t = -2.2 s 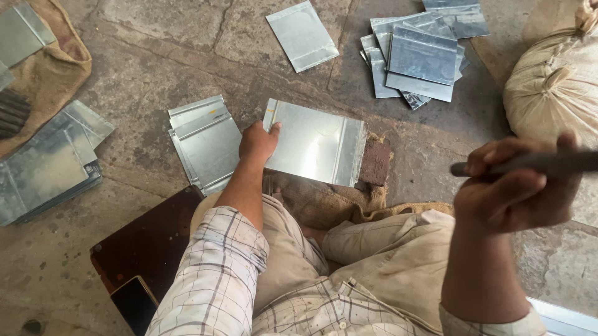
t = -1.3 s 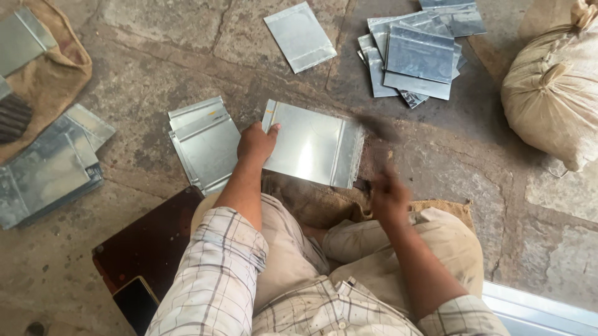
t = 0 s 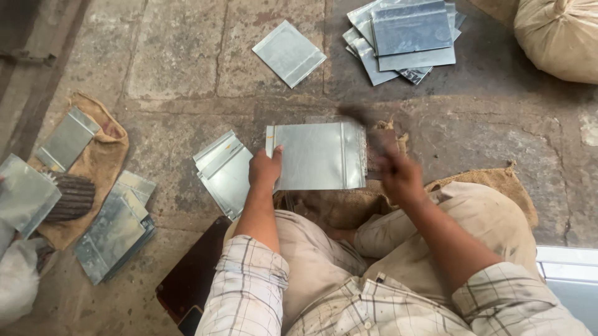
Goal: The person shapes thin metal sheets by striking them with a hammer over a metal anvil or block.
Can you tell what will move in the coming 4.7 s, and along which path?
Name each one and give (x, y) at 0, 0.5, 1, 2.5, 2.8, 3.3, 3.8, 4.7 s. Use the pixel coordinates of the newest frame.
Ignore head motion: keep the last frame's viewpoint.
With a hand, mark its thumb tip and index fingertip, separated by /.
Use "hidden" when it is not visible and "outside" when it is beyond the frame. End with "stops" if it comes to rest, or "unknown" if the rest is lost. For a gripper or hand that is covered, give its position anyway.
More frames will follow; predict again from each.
galvanized metal sheet: (314, 156) (314, 158) (314, 159) (313, 160) (315, 114) (318, 143) (320, 143) (312, 139)
ball-peen hammer: (378, 145) (498, 98) (410, 63) (393, 147) (397, 168) (403, 170) (411, 163) (493, 83)
left hand: (282, 145)/(270, 156) (282, 147)/(270, 157) (282, 148)/(272, 158) (272, 145)/(272, 159) (277, 136)/(273, 134) (263, 147)/(249, 134) (290, 137)/(275, 152) (280, 135)/(269, 151)
right hand: (384, 147)/(383, 136) (439, 139)/(435, 114) (413, 108)/(413, 93) (388, 156)/(390, 158) (390, 169)/(388, 175) (395, 157)/(390, 166) (406, 168)/(406, 167) (472, 131)/(476, 119)

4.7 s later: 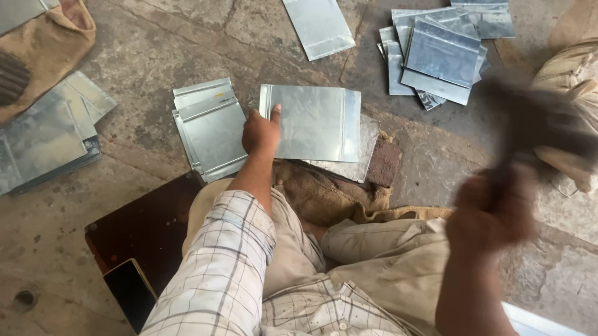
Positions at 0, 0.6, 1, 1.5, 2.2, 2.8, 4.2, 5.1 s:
galvanized metal sheet: (309, 123) (310, 123) (311, 123) (315, 126) (317, 130) (317, 133) (321, 133) (320, 141)
ball-peen hammer: (516, 149) (528, 141) (370, 175) (429, 193) (367, 180) (391, 183) (379, 165) (572, 171)
left hand: (279, 106)/(260, 117) (279, 105)/(259, 118) (279, 106)/(260, 117) (283, 108)/(265, 119) (283, 108)/(268, 119) (286, 111)/(269, 120) (289, 113)/(267, 113) (291, 117)/(269, 114)
right hand: (476, 184)/(485, 174) (497, 189)/(501, 170) (377, 188)/(380, 177) (407, 199)/(406, 190) (368, 198)/(368, 191) (386, 198)/(395, 184) (384, 182)/(390, 172) (568, 186)/(539, 180)

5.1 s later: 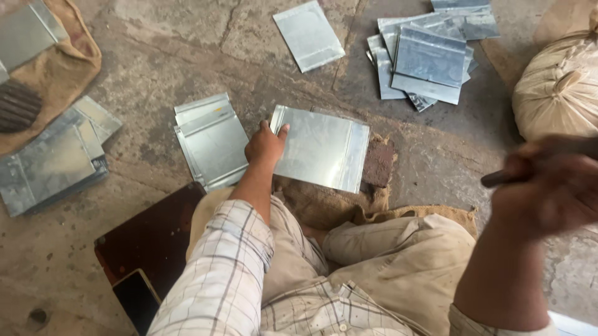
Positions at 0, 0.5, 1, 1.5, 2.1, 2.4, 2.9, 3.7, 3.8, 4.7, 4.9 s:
galvanized metal sheet: (318, 148) (317, 148) (318, 149) (312, 153) (308, 156) (306, 156) stops
ball-peen hammer: (556, 157) (436, 129) (375, 167) (484, 200) (541, 203) (393, 135) (366, 161) (498, 164) (439, 160) (366, 147) (360, 146)
left hand: (288, 126)/(267, 126) (288, 127)/(267, 127) (286, 128)/(266, 128) (280, 131)/(261, 133) (278, 132)/(258, 133) (278, 132)/(258, 133) (278, 133)/(258, 135) (275, 133)/(256, 136) stops
right hand: (554, 171)/(527, 168) (436, 162)/(444, 150) (384, 179)/(388, 172) (429, 185)/(433, 172) (501, 201)/(510, 180) (395, 165)/(402, 150) (374, 171)/(379, 160) (449, 182)/(452, 166) (413, 167)/(413, 159) (362, 165)/(370, 154) (365, 164)/(373, 149)

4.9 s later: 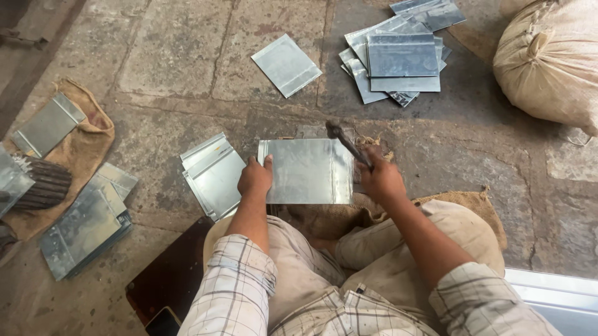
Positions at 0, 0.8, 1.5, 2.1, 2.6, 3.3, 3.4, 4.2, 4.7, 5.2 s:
galvanized metal sheet: (305, 172) (303, 169) (301, 165) (295, 152) (274, 136) (301, 162) (303, 164) (296, 145) (299, 149) (300, 148)
ball-peen hammer: (353, 150) (389, 99) (355, 174) (373, 183) (372, 186) (378, 187) (376, 189) (465, 155) (369, 175) (416, 182)
left hand: (270, 155)/(256, 162) (268, 152)/(260, 166) (263, 149)/(255, 163) (257, 151)/(261, 167) (244, 124)/(241, 125) (352, 151)/(331, 145) (326, 142)/(305, 134) (269, 140)/(248, 149) (273, 142)/(254, 154) (274, 141)/(254, 154)
right hand: (362, 167)/(367, 151) (389, 134)/(396, 117) (365, 187)/(368, 172) (361, 194)/(369, 193) (357, 194)/(363, 191) (363, 183)/(365, 187) (363, 183)/(366, 188) (433, 169)/(439, 174) (378, 190)/(381, 188) (396, 182)/(399, 181)

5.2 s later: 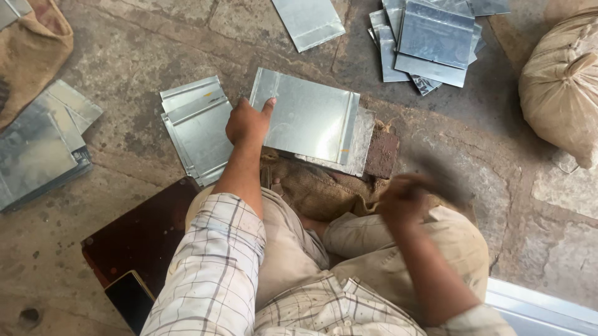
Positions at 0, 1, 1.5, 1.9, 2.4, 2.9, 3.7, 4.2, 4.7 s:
ball-peen hammer: (425, 185) (487, 151) (385, 177) (393, 171) (378, 171) (548, 229) (419, 168) (562, 200) (576, 121)
right hand: (404, 180)/(408, 180) (444, 176)/(446, 180) (383, 204)/(388, 198) (393, 194)/(395, 191) (373, 184)/(375, 184) (535, 238)/(514, 205) (406, 176)/(399, 169) (555, 224)/(536, 187) (537, 150)/(517, 149)

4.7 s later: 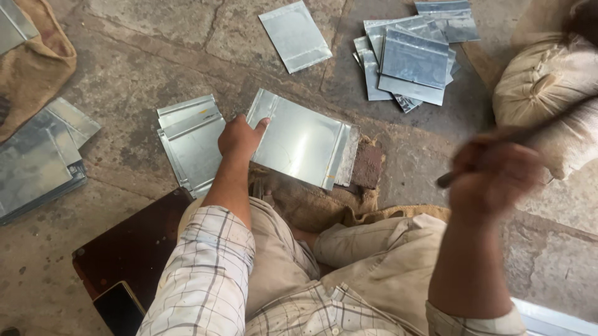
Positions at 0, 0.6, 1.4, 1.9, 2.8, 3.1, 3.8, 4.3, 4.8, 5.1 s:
galvanized metal sheet: (296, 139) (297, 140) (292, 144) (289, 144) (300, 123) (301, 136) (295, 143) (285, 132) stops
ball-peen hammer: (533, 131) (526, 112) (520, 183) (457, 99) (365, 192) (366, 192) (374, 192) (505, 206) (457, 141) (353, 183)
left hand: (269, 121)/(246, 127) (268, 121)/(246, 127) (265, 124)/(241, 126) (262, 125)/(239, 127) (264, 111)/(264, 110) (253, 132)/(260, 119) (261, 116)/(242, 117) (259, 118)/(232, 125) stops
right hand: (502, 157)/(486, 157) (500, 146)/(475, 150) (486, 196)/(470, 169) (437, 126)/(422, 137) (361, 185)/(355, 192) (361, 176)/(356, 187) (367, 183)/(366, 187) (508, 215)/(502, 208) (436, 168)/(438, 158) (353, 191)/(353, 181)

